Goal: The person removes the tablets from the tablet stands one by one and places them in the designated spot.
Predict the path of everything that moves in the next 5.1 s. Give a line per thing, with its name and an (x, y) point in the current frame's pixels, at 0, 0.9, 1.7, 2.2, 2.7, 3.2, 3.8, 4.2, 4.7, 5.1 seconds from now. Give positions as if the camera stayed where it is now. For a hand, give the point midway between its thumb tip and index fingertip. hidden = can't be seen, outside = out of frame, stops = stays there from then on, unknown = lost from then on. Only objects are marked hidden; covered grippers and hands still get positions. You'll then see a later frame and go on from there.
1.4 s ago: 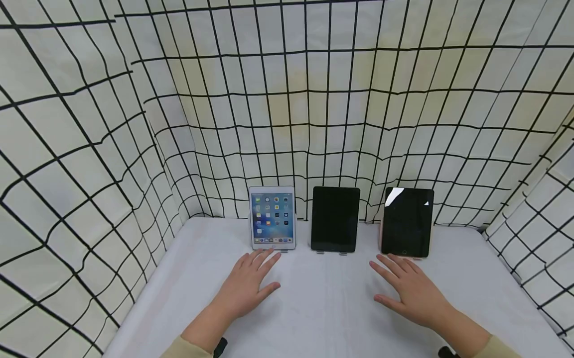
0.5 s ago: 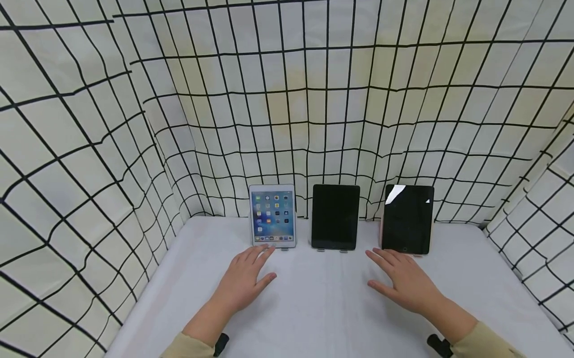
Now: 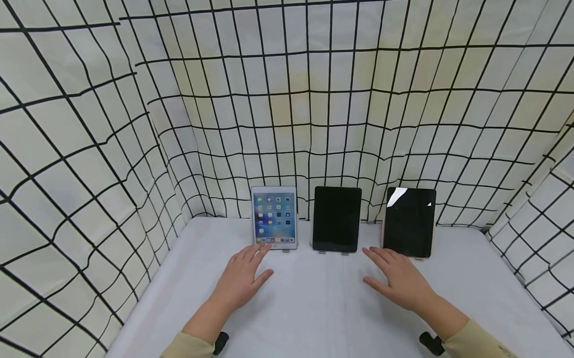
left hand: (260, 258) (253, 251) (246, 245) (245, 243) (242, 240) (241, 236) (239, 232) (238, 228) (240, 223) (241, 218)
right hand: (352, 265) (340, 257) (327, 250) (322, 247) (315, 243) (308, 239) (301, 232) (294, 228) (290, 226) (285, 222)

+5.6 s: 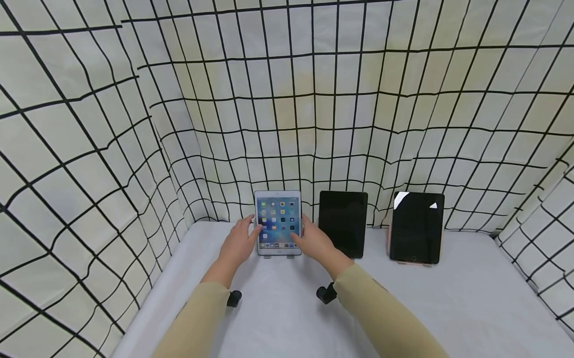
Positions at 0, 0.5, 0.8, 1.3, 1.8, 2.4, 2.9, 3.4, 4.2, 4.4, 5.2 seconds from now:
white tablet with lit screen: (278, 223) (278, 223) (278, 223) (278, 224) (278, 224) (278, 225) (278, 225) (281, 228) (283, 235) (284, 238) (287, 251)
left hand: (247, 220) (249, 220) (249, 220) (245, 221) (244, 219) (244, 217) (244, 217) (247, 219) (248, 224) (248, 226) (251, 238)
right hand: (286, 223) (286, 222) (286, 222) (289, 222) (289, 217) (290, 216) (290, 215) (294, 218) (297, 223) (297, 225) (301, 237)

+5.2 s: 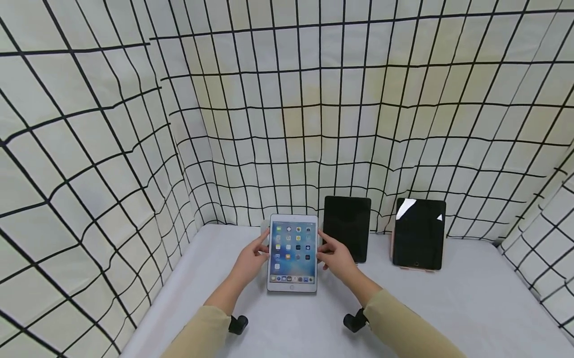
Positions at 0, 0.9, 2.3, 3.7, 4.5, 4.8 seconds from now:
white tablet with lit screen: (292, 253) (289, 263) (275, 288) (275, 299) stops
left hand: (258, 240) (254, 249) (243, 272) (244, 285) stops
right hand: (306, 240) (302, 250) (291, 276) (290, 287) stops

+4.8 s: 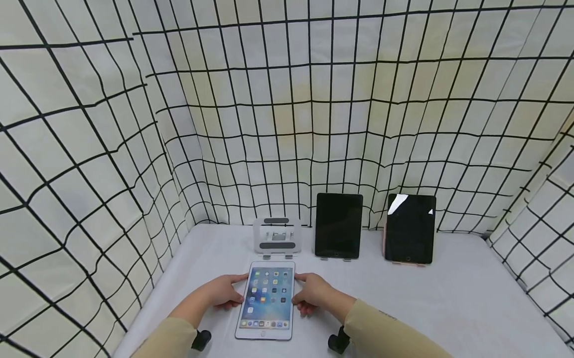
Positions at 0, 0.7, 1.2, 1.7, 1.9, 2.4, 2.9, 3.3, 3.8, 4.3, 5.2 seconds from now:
left hand: (236, 287) (235, 287) (236, 287) (237, 275) (240, 272) (250, 267) (265, 263) (274, 261) (280, 254) (288, 246) (297, 234)
right hand: (282, 289) (281, 291) (284, 288) (289, 285) (292, 284) (303, 280) (324, 270) (342, 264) (349, 260) (353, 255) (352, 237)

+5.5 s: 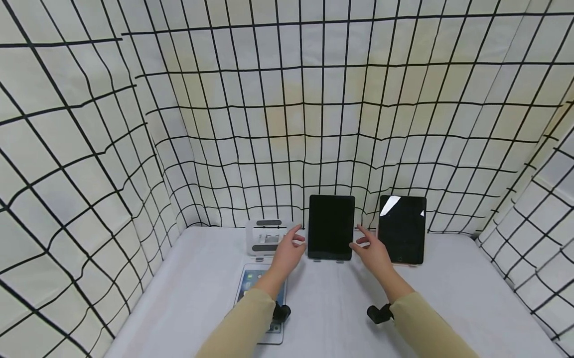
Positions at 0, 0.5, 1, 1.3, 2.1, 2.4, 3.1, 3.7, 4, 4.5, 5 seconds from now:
left hand: (293, 232) (298, 224) (300, 224) (300, 225) (300, 226) (298, 225) (298, 223) (298, 222) (298, 222) (299, 223) (299, 226)

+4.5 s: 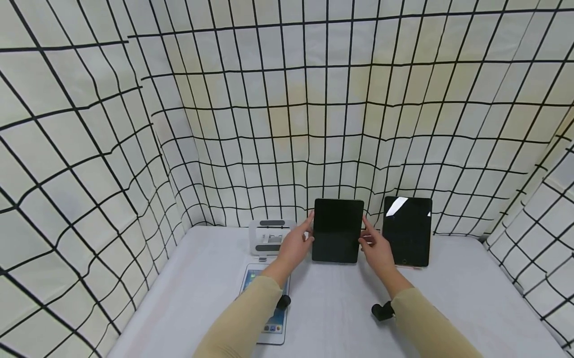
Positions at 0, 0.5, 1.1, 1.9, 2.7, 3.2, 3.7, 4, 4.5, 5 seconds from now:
black tablet: (337, 231) (337, 235) (336, 241) (336, 251) (335, 263) (335, 276) (336, 293) (337, 298) (338, 302) (340, 304)
left hand: (302, 223) (302, 227) (302, 232) (300, 240) (299, 252) (299, 264) (299, 281) (300, 285) (300, 290) (302, 293)
right hand: (349, 226) (349, 230) (350, 235) (350, 243) (350, 254) (349, 266) (349, 283) (350, 288) (350, 292) (352, 294)

